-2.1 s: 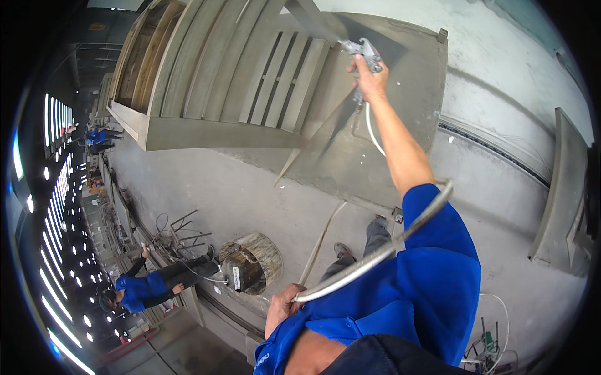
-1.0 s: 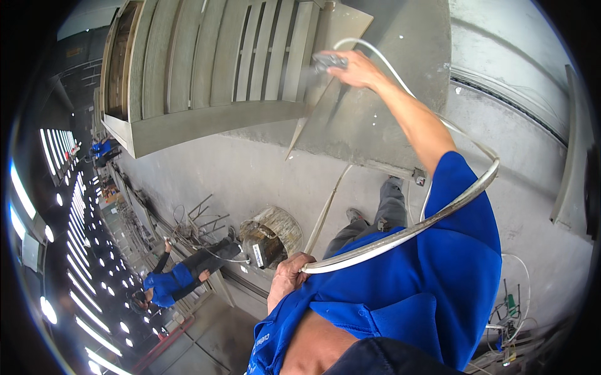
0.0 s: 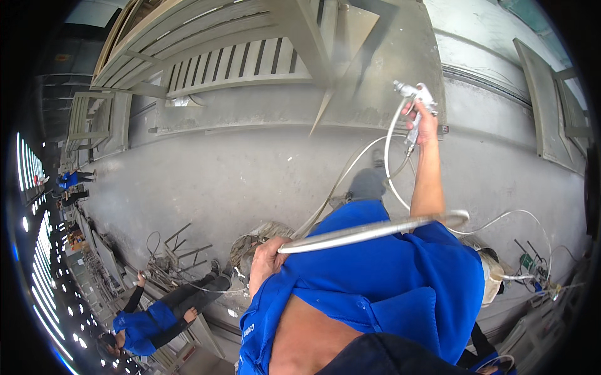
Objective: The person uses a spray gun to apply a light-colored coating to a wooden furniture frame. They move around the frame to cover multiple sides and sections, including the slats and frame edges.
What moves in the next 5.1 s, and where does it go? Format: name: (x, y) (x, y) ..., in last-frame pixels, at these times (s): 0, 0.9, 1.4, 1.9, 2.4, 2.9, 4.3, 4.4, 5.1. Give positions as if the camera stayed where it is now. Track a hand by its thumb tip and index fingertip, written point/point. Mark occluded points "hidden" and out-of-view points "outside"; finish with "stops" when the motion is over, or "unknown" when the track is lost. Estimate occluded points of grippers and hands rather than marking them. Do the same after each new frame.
silver spray gun: (418, 101) (363, 149) (270, 172) outside outside outside hidden hidden outside
pair of white paint-stained hoses: (385, 229) (255, 210) (188, 212) (192, 195) (136, 191) (112, 184) (177, 147) (183, 144) (239, 116)
left hand: (295, 247)/(290, 244) (195, 190)/(196, 187) (162, 178)/(163, 177) (161, 144)/(162, 139) (166, 127)/(166, 121) (173, 123)/(175, 119) (186, 121)/(189, 114) stops
right hand: (417, 101)/(415, 94) (359, 144)/(363, 143) (265, 174)/(284, 159) outside outside outside unknown

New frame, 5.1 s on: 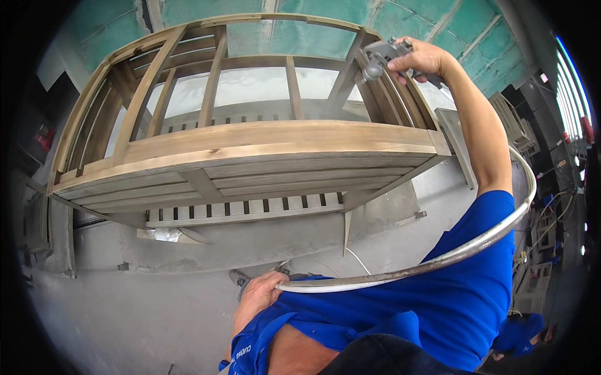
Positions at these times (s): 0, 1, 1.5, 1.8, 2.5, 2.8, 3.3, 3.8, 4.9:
silver spray gun: (389, 56) (262, 25) (257, 38) outside outside (169, 10) (304, 18) outside (217, 3)
pair of white paint-stained hoses: (418, 270) (374, 258) (363, 238) (375, 252) (378, 242) (418, 272) (368, 258) (361, 198) (280, 281)
left hand: (282, 290)/(286, 281) (248, 293)/(248, 285) (248, 291)/(248, 281) (253, 289)/(255, 279) (259, 291)/(261, 275) (256, 292)/(263, 278) (244, 288)/(247, 278) (286, 291)/(284, 283) (184, 297)/(184, 286)
right hand: (385, 63)/(385, 60) (264, 32)/(256, 27) (255, 45)/(245, 30) outside outside (163, 15)/(170, 13) (296, 24)/(292, 17) outside (208, 12)/outside

